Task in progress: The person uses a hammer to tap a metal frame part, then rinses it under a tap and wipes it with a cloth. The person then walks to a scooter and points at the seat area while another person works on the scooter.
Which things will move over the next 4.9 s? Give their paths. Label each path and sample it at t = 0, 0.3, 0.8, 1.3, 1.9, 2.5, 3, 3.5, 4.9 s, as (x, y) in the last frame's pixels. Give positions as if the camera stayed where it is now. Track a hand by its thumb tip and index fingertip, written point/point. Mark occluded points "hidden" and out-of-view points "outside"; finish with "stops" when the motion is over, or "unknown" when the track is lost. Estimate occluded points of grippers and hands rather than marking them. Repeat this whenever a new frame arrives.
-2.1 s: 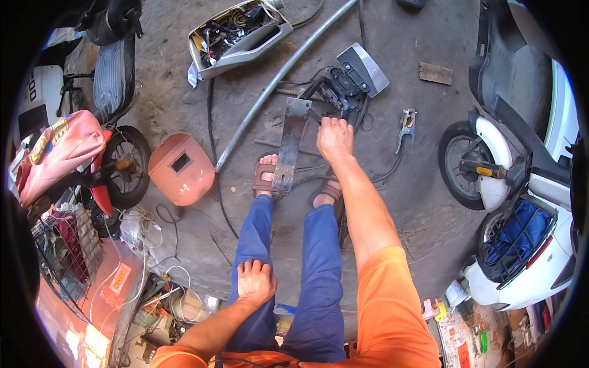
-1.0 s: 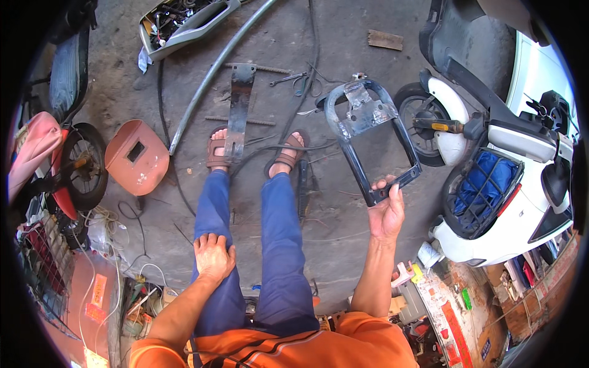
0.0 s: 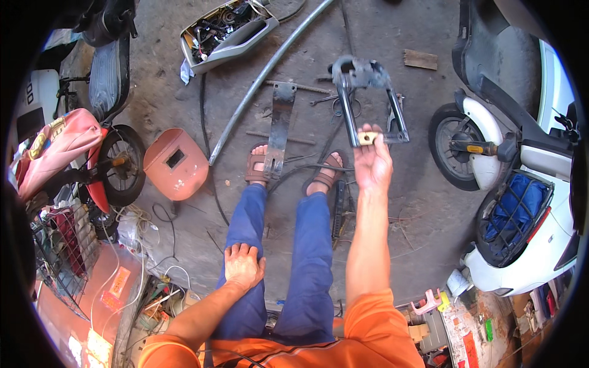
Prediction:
black tubular metal rack frame with license plate: (368, 99) (331, 92) (310, 113) (318, 113) (323, 101) (322, 107) (310, 116) stops
left hand: (263, 260)/(255, 253) (262, 263)/(255, 256) (260, 266)/(254, 257) (260, 263)/(253, 255) (258, 263)/(251, 255) (249, 258)/(244, 248) (228, 249)/(226, 237) (232, 248)/(228, 238) (279, 175)/(271, 167)
right hand: (381, 135)/(374, 126) (331, 130)/(326, 122) (300, 150)/(298, 150) (315, 150)/(309, 152) (311, 137)/(306, 136) (320, 145)/(316, 140) (287, 163)/(290, 155) (269, 211)/(272, 203) (309, 268)/(314, 266)

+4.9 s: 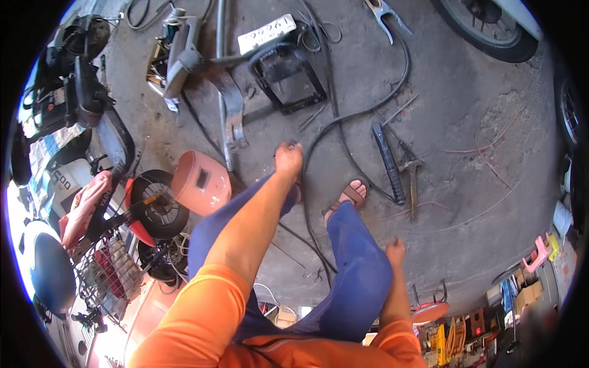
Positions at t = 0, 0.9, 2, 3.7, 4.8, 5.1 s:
black tubular metal rack frame with license plate: (283, 72) (297, 61) (199, 52) (213, 86) stops
claw hammer with yellow-marked handle: (413, 184) hidden (459, 181) (227, 35) (222, 37) (222, 37)
left hand: (296, 152)/(288, 148) (304, 96)/(299, 99) (177, 88)/(185, 90) (219, 109)/(224, 114) (225, 108)/(227, 114) (224, 109)/(224, 117)
right hand: (385, 253)/(392, 248) (412, 193)/(419, 189) (449, 191)/(449, 194) (222, 55)/(235, 43) (216, 56)/(232, 47) (217, 56)/(232, 46)

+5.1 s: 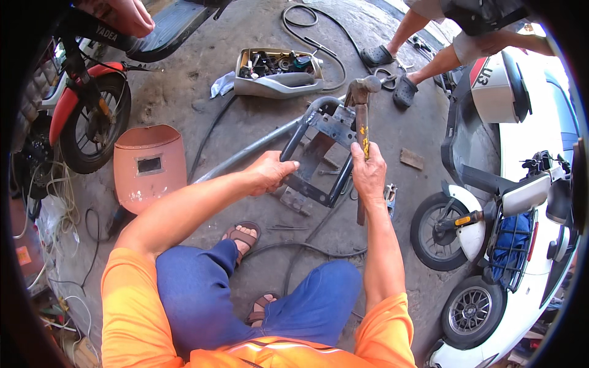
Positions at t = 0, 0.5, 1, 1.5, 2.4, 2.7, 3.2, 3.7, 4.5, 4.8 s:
black tubular metal rack frame with license plate: (320, 148) (322, 147) (323, 147) (324, 148) (324, 150) (322, 152) (323, 151) (320, 152) (325, 146) (338, 139)
claw hammer with yellow-marked handle: (363, 138) (370, 148) (373, 190) (370, 190) (346, 147) (339, 144) (345, 145) (342, 136) (372, 132) (397, 167)
left hand: (299, 165)/(289, 167) (298, 164)/(290, 167) (295, 162)/(287, 163) (294, 162)/(287, 164) (297, 163)/(289, 165) (296, 163)/(291, 168) (294, 163)/(290, 169) (293, 164)/(290, 169) (298, 161)/(293, 162) (314, 151)/(309, 150)
right hand: (357, 145)/(361, 150) (364, 154)/(367, 159) (360, 194)/(362, 200) (356, 192)/(358, 198) (336, 157)/(345, 160) (330, 152)/(342, 156) (333, 155)/(344, 158) (337, 150)/(350, 155) (361, 142)/(373, 149) (383, 185)/(388, 187)

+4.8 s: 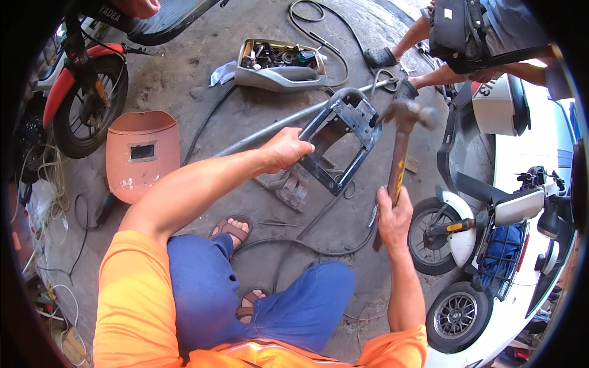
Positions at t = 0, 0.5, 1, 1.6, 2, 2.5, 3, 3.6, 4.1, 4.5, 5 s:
claw hammer with yellow-marked handle: (397, 170) (371, 145) (364, 136) (380, 142) (382, 144) (366, 139) (371, 137) (372, 134) (370, 134) (366, 143) (371, 138)
left hand: (314, 148)/(309, 147) (317, 149)/(310, 150) (319, 149)/(314, 149) (329, 141)/(323, 141) (318, 135)/(311, 134) (303, 141)/(300, 138) (302, 141)/(299, 141) (301, 142)/(299, 144) stops
right hand: (381, 187)/(386, 190) (362, 162)/(370, 157) (359, 157)/(369, 149) (373, 163)/(382, 156) (374, 166)/(382, 159) (362, 158)/(371, 151) (361, 158)/(370, 151) (362, 157)/(369, 149) (363, 157)/(371, 150) (357, 164)/(366, 156) (364, 162)/(373, 155)

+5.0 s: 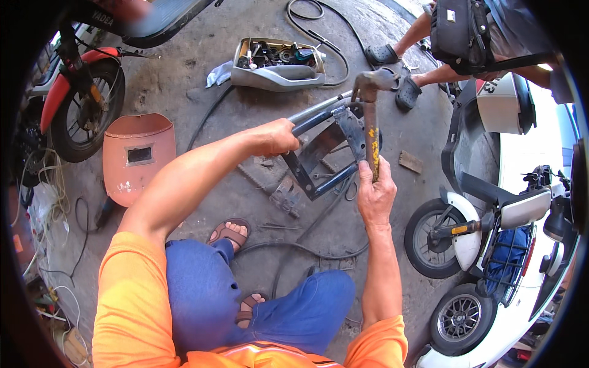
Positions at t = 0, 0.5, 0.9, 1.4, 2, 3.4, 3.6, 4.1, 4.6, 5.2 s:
claw hammer with yellow-marked handle: (372, 140) (364, 140) (371, 137) (367, 140) (361, 146) (364, 146) (371, 152) (365, 142) (379, 145) (379, 148)

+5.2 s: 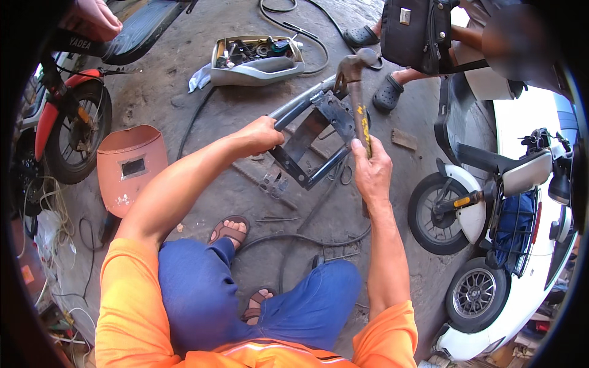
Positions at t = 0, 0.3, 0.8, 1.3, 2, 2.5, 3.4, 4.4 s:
black tubular metal rack frame with license plate: (319, 134) (321, 131) (320, 115) (303, 116) (303, 115) (303, 116) (308, 112) (314, 105)
claw hammer with yellow-marked handle: (362, 124) (388, 182) (378, 200) (372, 162) (364, 142) (355, 155) (368, 175) (369, 165)
left hand: (282, 137)/(279, 140) (287, 139)/(282, 138) (284, 130)/(277, 129) (270, 131)/(262, 131) (271, 133)/(265, 132) (272, 132)/(266, 131) (277, 126)/(271, 126) (287, 118)/(278, 120)
right hand: (359, 145)/(365, 139) (370, 195)/(371, 197) (359, 209)/(356, 215) (358, 180)/(354, 187) (353, 164)/(356, 171) (346, 174)/(353, 178) (353, 193)/(358, 191) (359, 181)/(355, 183)

